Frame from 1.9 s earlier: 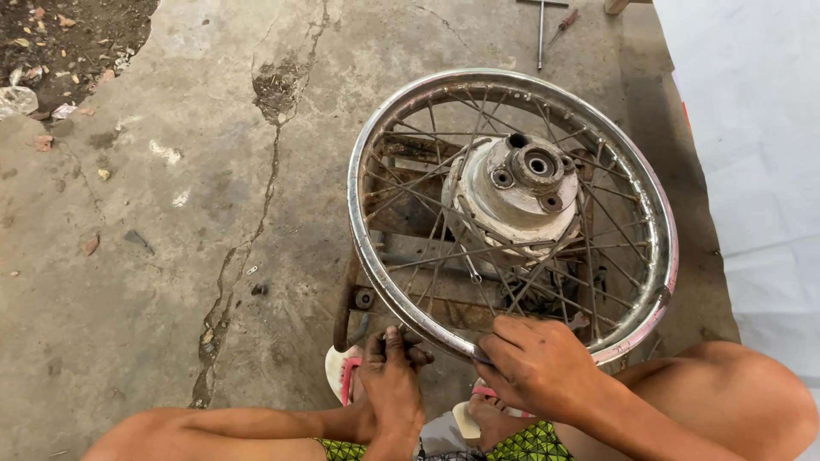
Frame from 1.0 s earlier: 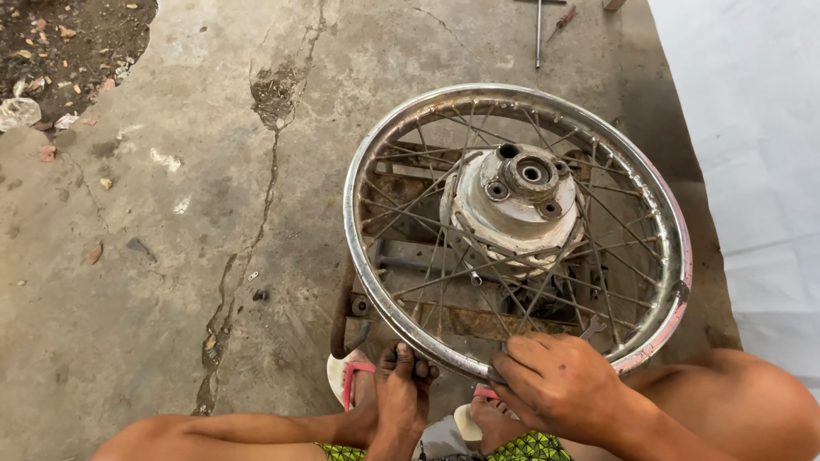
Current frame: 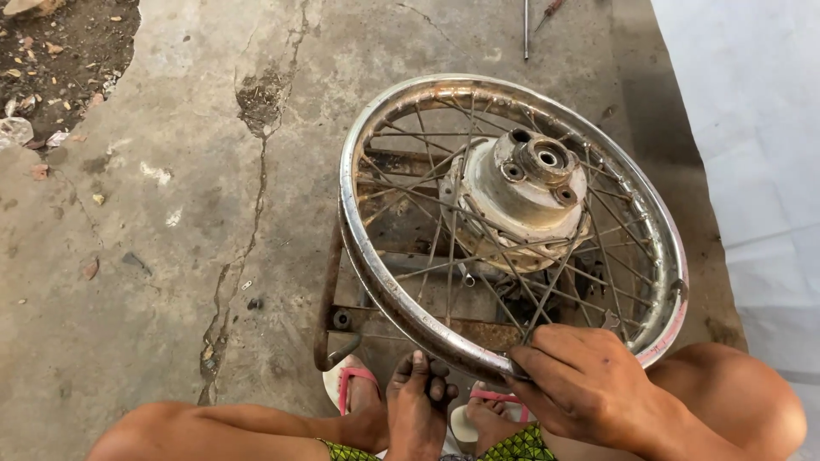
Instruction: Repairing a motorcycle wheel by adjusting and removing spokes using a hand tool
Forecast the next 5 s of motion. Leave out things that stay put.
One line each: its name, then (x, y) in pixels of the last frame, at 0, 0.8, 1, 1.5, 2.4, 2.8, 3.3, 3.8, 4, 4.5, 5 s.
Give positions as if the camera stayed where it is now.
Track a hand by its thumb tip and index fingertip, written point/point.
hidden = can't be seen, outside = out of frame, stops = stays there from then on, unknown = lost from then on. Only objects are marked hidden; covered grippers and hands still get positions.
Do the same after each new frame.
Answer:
chrome spoked motorcycle wheel: (515, 224) (515, 226) (517, 226) (517, 226) (539, 228) (542, 224) (531, 222) (529, 224) (530, 229) (521, 226) (518, 226)
left hand: (414, 355)/(426, 360) (404, 344)/(413, 349) (404, 345)/(414, 352) (408, 343)/(415, 347) (418, 334)/(428, 315) (443, 304)/(455, 296) (477, 270)/(483, 265) (472, 281)/(477, 281) (459, 275)/(466, 277) (447, 264)/(453, 272) (446, 265)/(455, 280)
right hand: (515, 373)/(510, 357) (508, 376)/(505, 359) (510, 376)/(503, 357) (511, 374)/(505, 359) (570, 349)/(566, 329) (564, 358)/(555, 340) (542, 358)/(534, 339) (533, 361)/(524, 343) (533, 365)/(525, 349) (522, 367)/(511, 347) (530, 184)/(550, 182)

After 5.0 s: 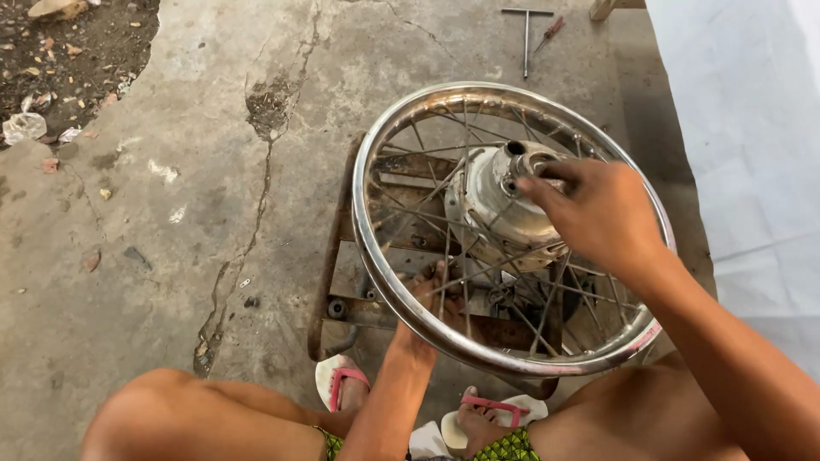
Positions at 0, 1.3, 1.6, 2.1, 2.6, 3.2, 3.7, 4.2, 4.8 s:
thin dark metal spoke wrench: hidden (644, 158) (593, 139) hidden hidden (643, 192) (659, 284) hidden hidden
left hand: (441, 264)/(449, 280) (360, 276)/(380, 251) (381, 280)/(379, 272) (401, 315)/(382, 340) (425, 162)/(370, 126) (432, 155)/(390, 149) (416, 161)/(389, 169) (419, 300)/(383, 316) (443, 326)/(376, 320)
right hand: (525, 185)/(544, 184) (602, 134)/(602, 160) (550, 121)/(568, 159) (397, 129)/(422, 143) (403, 145)/(430, 144) (610, 195)/(644, 221) (636, 289)/(672, 330) (616, 147)/(649, 168) (541, 179)/(563, 213)

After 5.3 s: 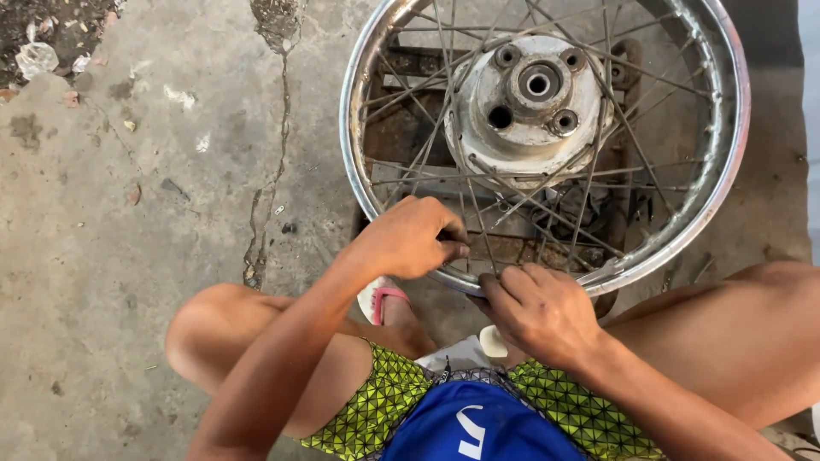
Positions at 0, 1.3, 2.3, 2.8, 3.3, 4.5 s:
chrome spoked motorcycle wheel: (543, 115) (497, 124) (491, 118) (488, 121) (477, 117) (475, 120)
thin dark metal spoke wrench: hidden hidden (552, 324) (529, 338) (529, 339) hidden
left hand: (461, 248)/(454, 261) (512, 241)/(546, 170) (531, 300)/(538, 246) (500, 279)/(540, 247) (485, 287)/(537, 249) (542, 238)/(532, 241)
right hand: (486, 299)/(486, 282) (560, 285)/(586, 254) (522, 303)/(531, 303) (528, 298)/(530, 297) (532, 291)/(528, 290) (535, 288)/(531, 293)

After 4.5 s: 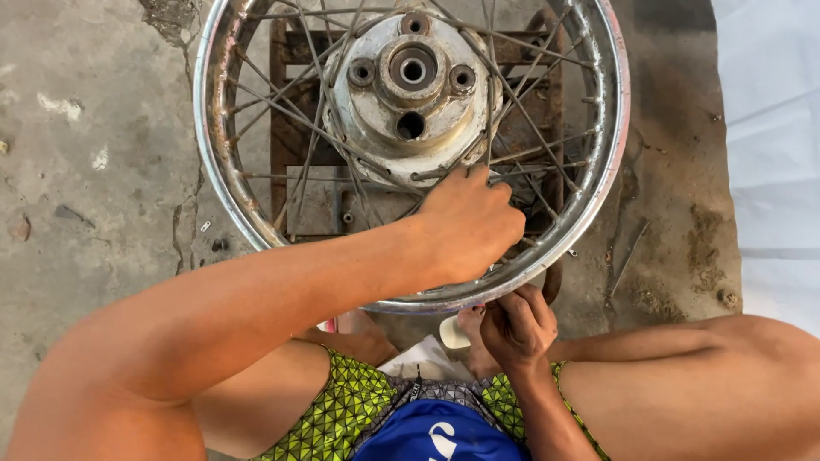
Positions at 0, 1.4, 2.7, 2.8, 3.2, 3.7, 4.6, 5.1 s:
chrome spoked motorcycle wheel: (411, 108) (409, 113) (418, 107) (416, 110) (406, 108) (409, 105) (408, 96) (391, 90)
thin dark metal spoke wrench: hidden hidden hidden hidden (480, 324) (473, 330) (606, 322) (572, 268)
left hand: (499, 234)/(488, 237) (489, 250)/(486, 245) (522, 234)/(493, 205) (501, 247)/(491, 210) (504, 232)/(486, 210) (509, 254)/(488, 213) (498, 228)/(489, 211) (498, 219)/(523, 201)
right hand: (497, 287)/(493, 293) (485, 288)/(511, 268) (495, 274)/(487, 285) (504, 276)/(495, 289) (497, 270)/(482, 293) (502, 270)/(491, 281) (652, 346)/(682, 334) (609, 276)/(635, 294)

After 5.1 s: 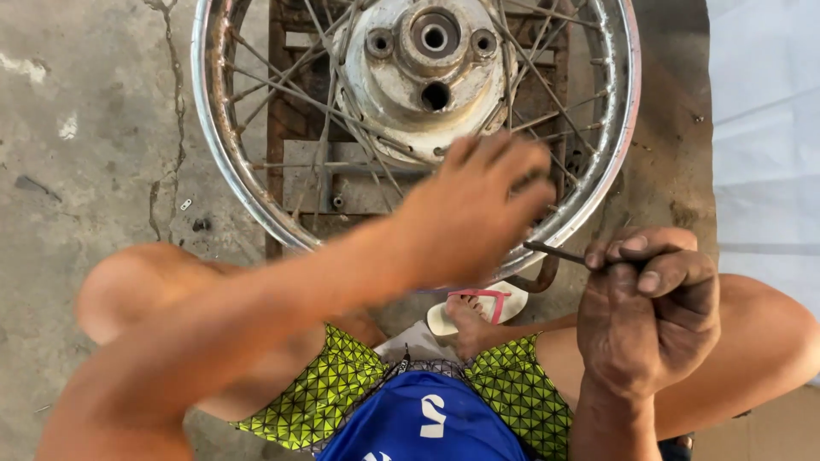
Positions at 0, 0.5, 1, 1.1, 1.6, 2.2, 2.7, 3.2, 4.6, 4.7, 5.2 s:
chrome spoked motorcycle wheel: (416, 77) (403, 88) (411, 88) (406, 86) (397, 85) (395, 88) (394, 89) (386, 88) (392, 91) (388, 91) (385, 93)
thin dark metal spoke wrench: (587, 261) (577, 255) (553, 257) (541, 261) (504, 265) (573, 224) (548, 261) (496, 271) (552, 258) stops
left hand: (511, 212)/(539, 196) (473, 257)/(469, 260) (482, 258)/(475, 254) (480, 257)/(474, 251) (480, 255)/(477, 252) (478, 253)/(476, 249) (478, 252)/(474, 253) (493, 261)/(476, 261) (479, 253)/(472, 262) stops
right hand: (622, 271)/(650, 287) (594, 265)/(615, 266) (563, 271)/(580, 275) (550, 274)/(565, 280) (504, 302)/(507, 303) (605, 202)/(623, 181) (571, 272)/(588, 262) (489, 302)/(471, 287) (580, 269)/(588, 255) (566, 275)/(569, 262) (586, 280)/(573, 268)

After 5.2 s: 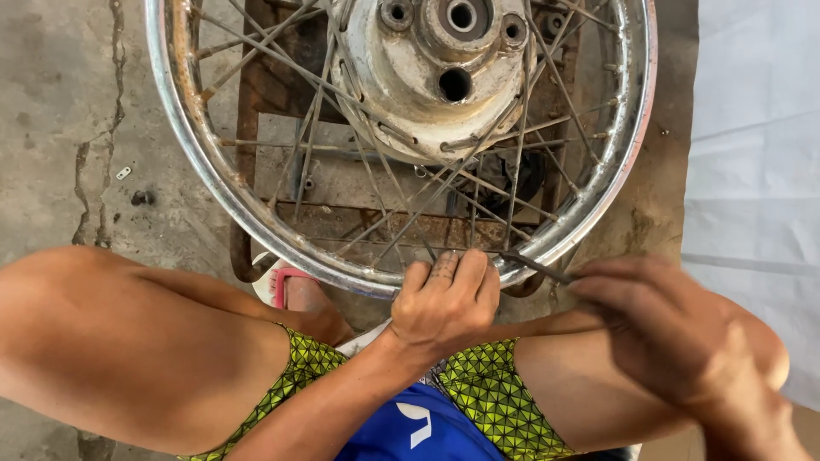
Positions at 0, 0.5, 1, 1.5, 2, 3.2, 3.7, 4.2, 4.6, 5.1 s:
chrome spoked motorcycle wheel: (402, 69) (402, 69) (406, 71) (407, 57) (415, 59) (420, 56) (419, 52) (420, 49) (420, 45) (423, 37)
thin dark metal spoke wrench: (559, 277) (627, 242) hidden hidden hidden (571, 212) (650, 179) hidden hidden hidden
left hand: (481, 260)/(472, 271) (480, 258)/(472, 267) (481, 258)/(479, 258) (488, 266)/(483, 258) (503, 275)/(488, 280) (486, 256)/(482, 243) (481, 252)/(480, 250) (488, 260)/(483, 251) (500, 270)/(484, 251) (509, 288)/(484, 247)
right hand: (596, 301)/(587, 289) (668, 253)/(672, 225) (526, 261)/(508, 228) (419, 245)/(438, 221) (396, 240)/(424, 235) (620, 200)/(615, 176) (701, 174)/(725, 159) (482, 222)/(488, 203) (445, 235)/(459, 222) (420, 240)/(422, 219)

